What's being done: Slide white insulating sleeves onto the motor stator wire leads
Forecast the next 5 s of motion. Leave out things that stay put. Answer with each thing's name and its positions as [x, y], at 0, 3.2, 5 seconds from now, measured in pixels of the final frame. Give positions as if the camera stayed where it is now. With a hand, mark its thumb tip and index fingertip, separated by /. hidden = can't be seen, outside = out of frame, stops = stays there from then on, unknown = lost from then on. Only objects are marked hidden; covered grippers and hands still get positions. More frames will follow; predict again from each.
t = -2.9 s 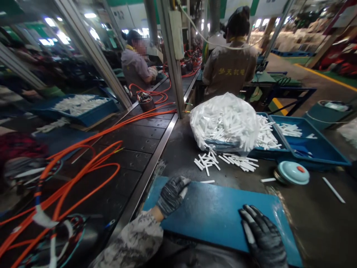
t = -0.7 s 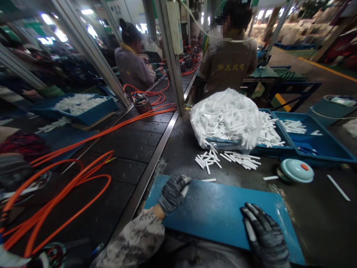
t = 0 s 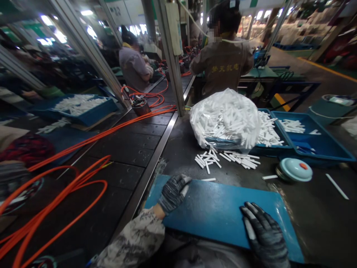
motor stator with orange leads: [140, 106] [136, 172] [207, 230]
left hand: [186, 185]/[191, 179] [130, 163]/[127, 163] [193, 203]/[193, 181]
right hand: [247, 220]/[243, 208] [250, 221]/[243, 208] [217, 196]/[209, 183]

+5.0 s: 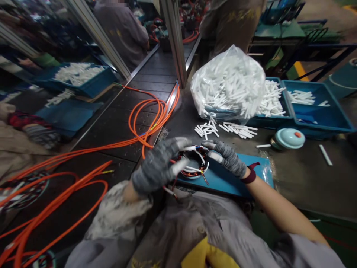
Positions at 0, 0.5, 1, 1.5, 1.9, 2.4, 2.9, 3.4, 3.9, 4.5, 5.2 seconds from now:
motor stator with orange leads: [192, 162] [191, 163] [189, 165] [191, 165] [192, 162] [189, 157] [193, 160] [194, 160] [193, 160] [190, 155] [190, 155]
white insulating sleeve: hidden [183, 142] [171, 148] [172, 149] [171, 149] [169, 148] stops
white insulating sleeve: hidden hidden hidden hidden hidden [210, 147] [221, 142] [223, 163] [203, 153] [210, 147] [210, 147]
left hand: [187, 156]/[188, 142] [179, 142]/[182, 138] [171, 143]/[176, 147] [175, 147]/[175, 148] [184, 149]/[176, 149] [185, 147]/[184, 138] [195, 163]/[197, 159] [193, 164]/[198, 159] [194, 163]/[199, 155] [192, 187]/[194, 173] [193, 178]/[197, 171]
right hand: [209, 154]/[203, 144] [189, 144]/[187, 145] [174, 150]/[183, 153] [173, 150]/[182, 154] [189, 146]/[189, 146] [210, 145]/[209, 144] [225, 146]/[221, 140] [222, 163]/[220, 160] [203, 157]/[199, 154] [206, 144]/[204, 141] [225, 165]/[222, 161]

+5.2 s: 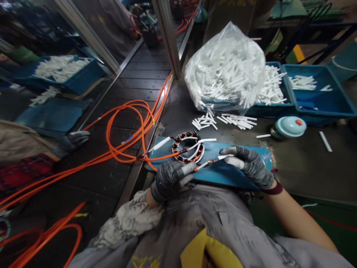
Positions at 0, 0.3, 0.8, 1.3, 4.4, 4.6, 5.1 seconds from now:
white insulating sleeve: [225, 156] [221, 159] [205, 172] [213, 167] hidden hidden hidden
left hand: [192, 173]/[196, 165] [192, 173]/[196, 165] [196, 177]/[200, 171] [193, 171]/[199, 156] [171, 134]/[169, 136] stops
right hand: [225, 158]/[221, 154] [222, 165]/[218, 160] [206, 170]/[204, 180] [224, 155]/[212, 161] [238, 168]/[231, 162] stops

